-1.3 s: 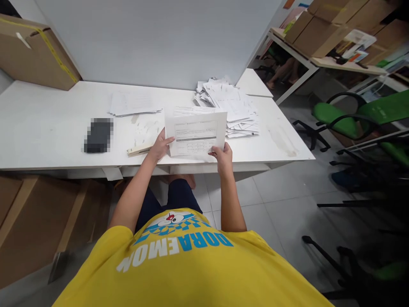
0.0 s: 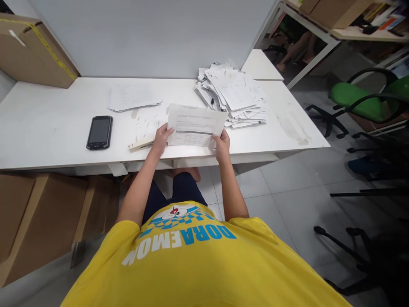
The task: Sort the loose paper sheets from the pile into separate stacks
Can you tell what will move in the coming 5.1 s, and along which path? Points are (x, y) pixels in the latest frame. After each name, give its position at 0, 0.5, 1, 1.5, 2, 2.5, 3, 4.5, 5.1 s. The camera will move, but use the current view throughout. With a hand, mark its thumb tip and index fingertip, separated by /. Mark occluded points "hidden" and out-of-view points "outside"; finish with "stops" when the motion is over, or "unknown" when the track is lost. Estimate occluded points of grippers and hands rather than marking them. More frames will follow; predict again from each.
printed form with dark stripe: (195, 127) (193, 126) (192, 128) (191, 130) (193, 134) (182, 145) (187, 146) (185, 149) (184, 149)
left hand: (174, 127)/(177, 124) (175, 127)/(175, 123) (175, 125)/(174, 124) (175, 125)/(173, 127) (179, 129)/(176, 131) (150, 144)/(151, 136) (151, 147)/(152, 139) (148, 150)/(156, 138) (145, 153)/(155, 138)
right hand: (213, 135)/(215, 131) (213, 132)/(216, 130) (214, 133)/(216, 127) (215, 133)/(218, 126) (212, 144)/(212, 135) (201, 146)/(197, 138) (205, 147)/(202, 139) (203, 146)/(199, 139) (202, 147)/(198, 141)

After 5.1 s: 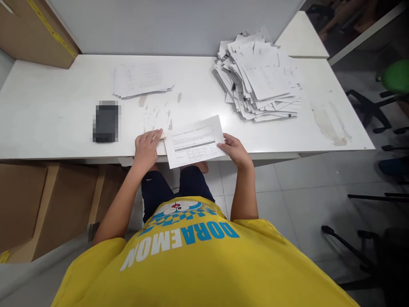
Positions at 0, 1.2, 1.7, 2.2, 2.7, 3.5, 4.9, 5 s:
printed form with dark stripe: (194, 142) (251, 60) stops
white sheet with text lines: hidden hidden (134, 88) (145, 88) (164, 89) (229, 114) (227, 136) (229, 135)
cream stapler: (152, 139) (146, 145) (142, 153) (143, 154) (145, 152) (145, 147) stops
left hand: (153, 147)/(163, 130) (155, 147)/(159, 134) (156, 153)/(158, 139) (158, 154)/(160, 140) (157, 151)/(159, 138) (202, 120)/(190, 104) (202, 123)/(201, 125) (202, 125)/(201, 125)

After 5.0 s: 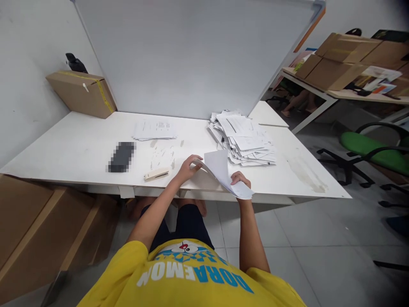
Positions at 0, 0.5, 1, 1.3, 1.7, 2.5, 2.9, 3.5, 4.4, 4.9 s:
white sheet with text lines: (224, 173) (222, 163) (221, 162) (223, 162) (222, 163) (205, 171) (220, 165) (200, 183) (192, 183) (228, 146)
printed form with dark stripe: hidden hidden hidden hidden (192, 135) (112, 153) stops
left hand: (202, 163)/(202, 164) (199, 159)/(199, 162) (198, 158)/(194, 161) (197, 158)/(194, 160) (172, 134)/(166, 139) (143, 161)/(144, 156) (196, 165)/(191, 154) (171, 171)/(172, 162) (157, 183)/(168, 168) (154, 181)/(166, 165)
right hand: (233, 179)/(231, 186) (236, 175)/(237, 174) (238, 174)/(241, 173) (241, 174)/(244, 175) (241, 175)/(245, 175) (222, 178)/(225, 174) (237, 176)/(242, 174) (220, 182)/(220, 179) (212, 185)/(212, 181) (240, 160)/(244, 160)

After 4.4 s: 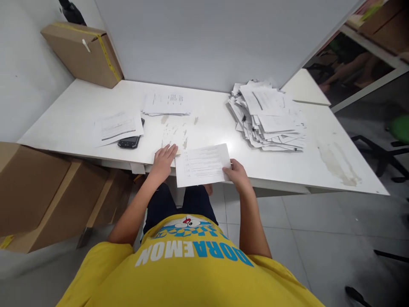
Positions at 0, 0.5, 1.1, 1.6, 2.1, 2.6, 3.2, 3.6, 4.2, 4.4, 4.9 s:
white sheet with text lines: (203, 165) (248, 127) (273, 109) stops
printed form with dark stripe: (118, 128) (118, 128) (120, 128) (115, 150) (124, 138) (124, 136) (124, 134) (124, 137) (127, 135) (127, 136) (122, 135)
left hand: (166, 161)/(178, 147) (163, 159)/(176, 144) (119, 142)/(116, 130) (118, 161)/(123, 153) (127, 152)/(128, 148) (120, 151)/(121, 143) (109, 140)/(114, 142) (134, 145)/(124, 140) (129, 144)/(123, 141) (125, 147)/(123, 142) (116, 148)/(105, 135)
right hand: (224, 167)/(224, 163) (261, 142)/(265, 142) (280, 132)/(291, 126) (234, 157)/(237, 155) (232, 154)/(234, 152) (232, 153)/(233, 150) (232, 153)/(232, 150) (231, 154)/(232, 150) (231, 153)/(232, 150) (230, 153)/(231, 150) (226, 153)/(225, 150)

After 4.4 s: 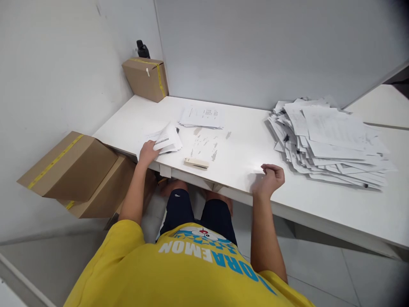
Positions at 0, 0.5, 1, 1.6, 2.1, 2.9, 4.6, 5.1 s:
printed form with dark stripe: (164, 139) (160, 137) (189, 148) (256, 177) (259, 170) (251, 187) (238, 186) (275, 161)
left hand: (161, 148)/(159, 144) (153, 148)/(148, 136) (173, 159)/(171, 144) (230, 190)/(238, 171) (237, 158)/(234, 154) (229, 171)/(226, 158) (202, 167)/(207, 167) (200, 163)/(203, 159)
right hand: (266, 171)/(267, 167) (261, 170)/(259, 166) (209, 152)/(197, 149) (270, 188)/(273, 188) (287, 182)/(289, 176) (272, 197)/(270, 189) (261, 194)/(260, 183) unknown

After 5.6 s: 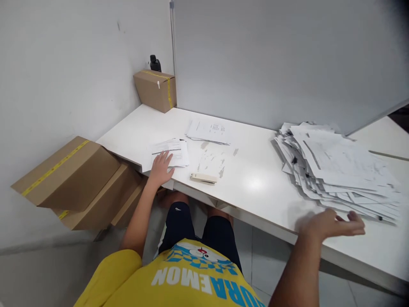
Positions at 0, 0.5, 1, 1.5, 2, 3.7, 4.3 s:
printed form with dark stripe: (167, 153) (167, 155) (164, 148) (238, 193) (276, 195) (243, 202) (242, 196)
left hand: (174, 167)/(175, 155) (165, 169)/(170, 165) (153, 160)/(156, 159) (228, 206)/(235, 204) (241, 202)/(238, 176) (213, 184)/(220, 178) (212, 182)/(217, 178)
right hand: (297, 184)/(312, 172) (323, 205)/(337, 199) (321, 201)/(329, 195) (264, 198)/(245, 189) (287, 206)/(288, 203) (265, 208)/(280, 196) (262, 200)/(272, 188)

